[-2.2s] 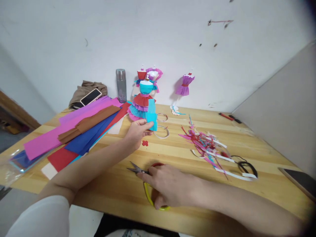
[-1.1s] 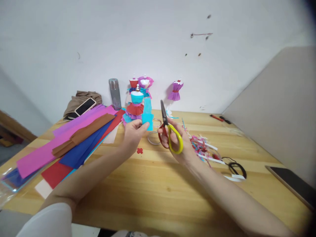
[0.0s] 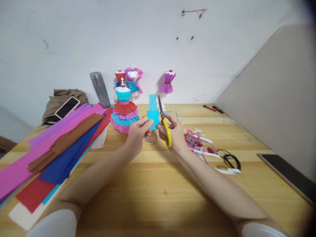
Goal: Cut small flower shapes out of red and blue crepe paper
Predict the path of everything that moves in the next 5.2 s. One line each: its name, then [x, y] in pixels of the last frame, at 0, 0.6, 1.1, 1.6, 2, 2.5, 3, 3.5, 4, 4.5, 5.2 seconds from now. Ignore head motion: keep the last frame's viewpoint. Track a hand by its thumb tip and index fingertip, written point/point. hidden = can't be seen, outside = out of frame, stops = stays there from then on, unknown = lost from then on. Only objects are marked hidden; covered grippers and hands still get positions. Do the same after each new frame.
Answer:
scissors with yellow and red handles: [164, 122] [160, 131] [153, 140] stops
folded light blue crepe paper piece: [153, 115] [144, 111] [143, 111] [144, 112] [145, 112] [143, 112] [142, 111] [142, 112] [142, 112] [144, 113] [145, 114]
left hand: [158, 119]/[152, 129] [151, 118]/[146, 122] [151, 119]/[145, 120] [149, 120]/[145, 119] [148, 120]/[146, 117] [150, 120]/[145, 118] [147, 120]/[143, 117] [150, 120]/[144, 118] [149, 121]/[142, 122] stops
right hand: [152, 125]/[159, 114] [165, 129]/[152, 129] [151, 142]/[141, 137] [151, 140]/[141, 135] [148, 139]/[141, 135] [148, 139]/[142, 136] [149, 137]/[142, 135] [149, 139]/[142, 135] stops

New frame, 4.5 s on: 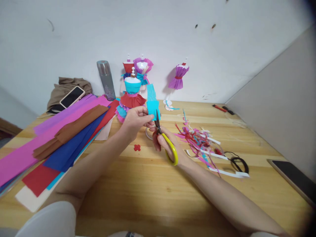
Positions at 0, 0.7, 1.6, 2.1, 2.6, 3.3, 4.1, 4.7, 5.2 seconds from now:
left hand: [157, 117]/[151, 116] [158, 116]/[150, 115] [155, 117]/[150, 114] [155, 117]/[150, 115] [158, 116]/[150, 115] [160, 116]/[153, 115] [160, 111]/[150, 112] stops
right hand: [158, 135]/[147, 131] [157, 136]/[148, 132] [156, 135]/[148, 132] [155, 134]/[147, 131] [156, 134]/[150, 133] [156, 133]/[151, 133] [155, 134]/[150, 134] [153, 135]/[149, 135] [151, 134]/[151, 134]

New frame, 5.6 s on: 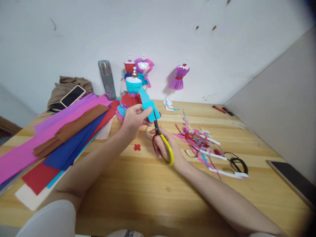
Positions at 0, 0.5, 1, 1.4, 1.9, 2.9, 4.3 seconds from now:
left hand: [160, 109]/[152, 112] [158, 110]/[152, 114] [162, 110]/[154, 115] [161, 111]/[154, 115] [162, 111]/[154, 114] [162, 110]/[153, 114] [165, 116]/[156, 116]

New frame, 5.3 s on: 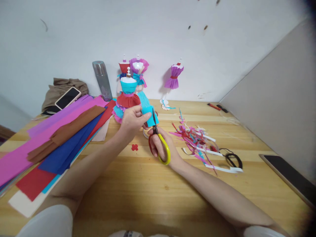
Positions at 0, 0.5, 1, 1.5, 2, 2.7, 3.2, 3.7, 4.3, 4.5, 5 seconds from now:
left hand: [159, 115]/[151, 116] [159, 115]/[152, 116] [159, 112]/[152, 116] [153, 112]/[149, 117] [153, 113]/[151, 117] [152, 113]/[151, 118] [154, 113]/[151, 118] [156, 113]/[151, 118] [153, 117]/[152, 119] stops

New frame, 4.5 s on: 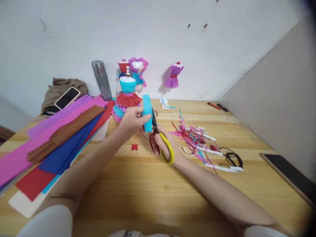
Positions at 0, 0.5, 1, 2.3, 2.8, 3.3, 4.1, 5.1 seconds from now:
scissors with yellow and red handles: [157, 133] [158, 133] [158, 134] [157, 134] [160, 133] [161, 132] [165, 132] [169, 138]
folded light blue crepe paper piece: [147, 113] [148, 113] [148, 113] [147, 114] [145, 117] [144, 118] [145, 119] [142, 135]
left hand: [152, 116]/[153, 118] [151, 116]/[153, 118] [152, 116]/[154, 119] [151, 117]/[152, 120] [151, 123]/[146, 125] [150, 123]/[146, 126] [149, 123]/[147, 126] [150, 136]/[141, 137]
right hand: [152, 134]/[151, 136] [155, 133]/[151, 137] [156, 134]/[150, 138] [155, 135]/[149, 136] [157, 135]/[151, 137] [159, 135]/[153, 137] [159, 136]/[161, 140] [165, 145]/[164, 146]

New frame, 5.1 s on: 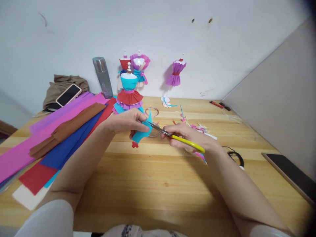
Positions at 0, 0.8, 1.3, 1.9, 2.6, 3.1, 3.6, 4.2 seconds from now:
scissors with yellow and red handles: [170, 136] [170, 133] [173, 128] [177, 121] [179, 120] [185, 115] [184, 117] [182, 118]
folded light blue crepe paper piece: [143, 132] [142, 132] [143, 133] [151, 133] [157, 128] [161, 116] [162, 122] [163, 118]
left hand: [150, 133]/[141, 134] [150, 135]/[141, 136] [153, 134]/[142, 135] [161, 130]/[150, 134] [164, 129]/[154, 134] [163, 124]/[157, 127] [160, 129]/[157, 130] [166, 123]/[162, 124]

